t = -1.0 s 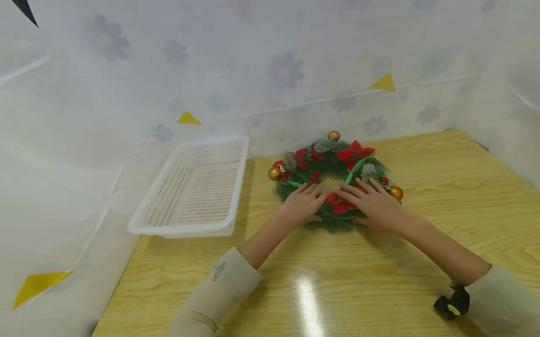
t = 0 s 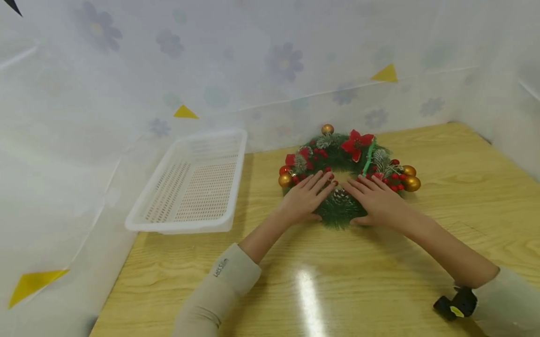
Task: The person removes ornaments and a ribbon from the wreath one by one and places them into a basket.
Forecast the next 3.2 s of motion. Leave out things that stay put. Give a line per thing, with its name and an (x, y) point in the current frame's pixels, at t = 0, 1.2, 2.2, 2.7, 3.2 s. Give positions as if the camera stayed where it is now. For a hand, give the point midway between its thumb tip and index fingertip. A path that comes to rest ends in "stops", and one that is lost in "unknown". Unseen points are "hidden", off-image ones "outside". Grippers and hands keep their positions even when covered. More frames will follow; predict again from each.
green Christmas wreath: (346, 178) (356, 176) (359, 175) stops
red ball ornament: (284, 171) hidden (312, 190) (324, 192) (324, 193)
gold ball ornament: (285, 180) hidden (320, 196) (338, 197) (337, 198)
gold ball ornament: (327, 130) (321, 134) (319, 134) (314, 136) (314, 136)
left hand: (332, 203) (337, 196) (318, 191) (322, 186) (324, 186)
right hand: (351, 203) (366, 198) (360, 196) (372, 192) (364, 194)

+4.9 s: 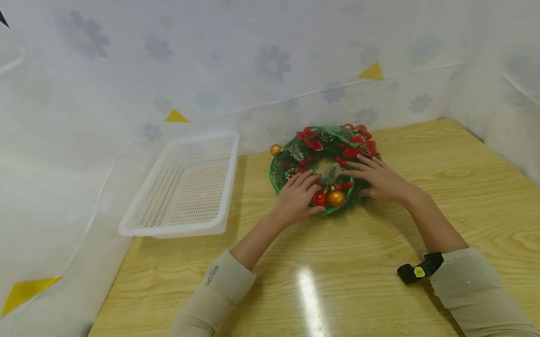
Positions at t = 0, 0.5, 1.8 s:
red ball ornament: (320, 198) (320, 192) (322, 180)
left hand: (324, 199) (323, 192) (328, 179)

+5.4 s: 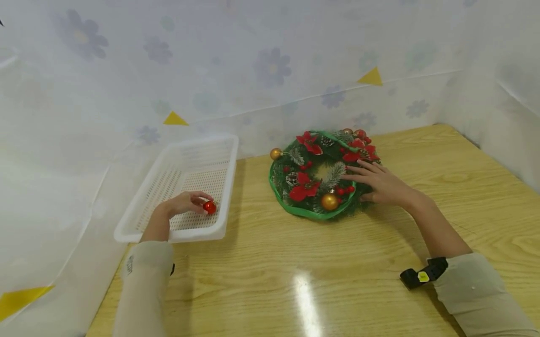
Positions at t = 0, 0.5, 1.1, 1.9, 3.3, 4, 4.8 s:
gold ball ornament: (330, 202) (330, 202) (330, 202) (330, 202) (326, 199) (322, 194) (323, 190)
left hand: (212, 206) (213, 192) (230, 164) (307, 185) (332, 201) (329, 195) (329, 189)

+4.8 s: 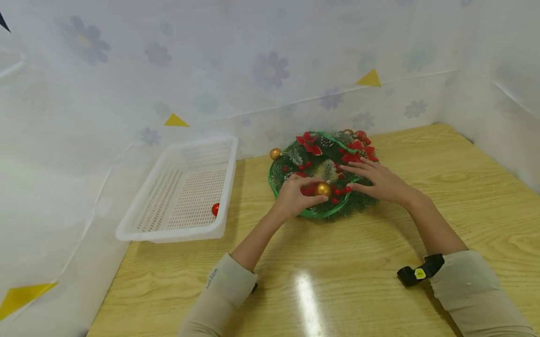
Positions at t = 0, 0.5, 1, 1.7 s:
gold ball ornament: (322, 190) (323, 184) (323, 180) (324, 176)
left hand: (329, 190) (329, 184) (330, 181) (330, 176)

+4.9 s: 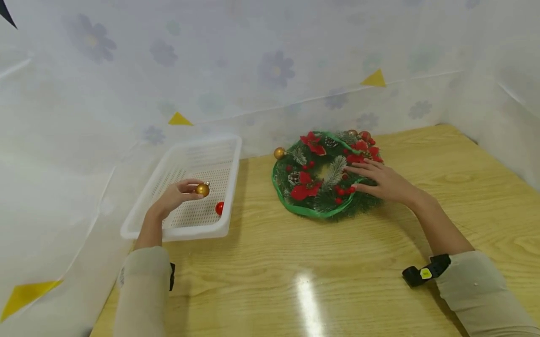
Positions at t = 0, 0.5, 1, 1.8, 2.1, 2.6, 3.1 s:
gold ball ornament: (202, 189) (206, 203) stops
left hand: (204, 190) (208, 204) (209, 206) (208, 188) (219, 171) (274, 174) (311, 186)

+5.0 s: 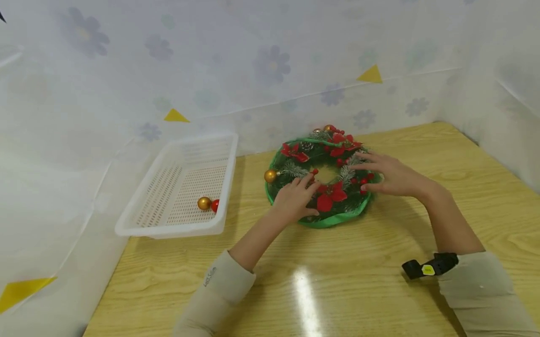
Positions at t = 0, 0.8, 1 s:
left hand: (323, 199) (312, 201) (318, 201)
right hand: (358, 178) (342, 194) (349, 190)

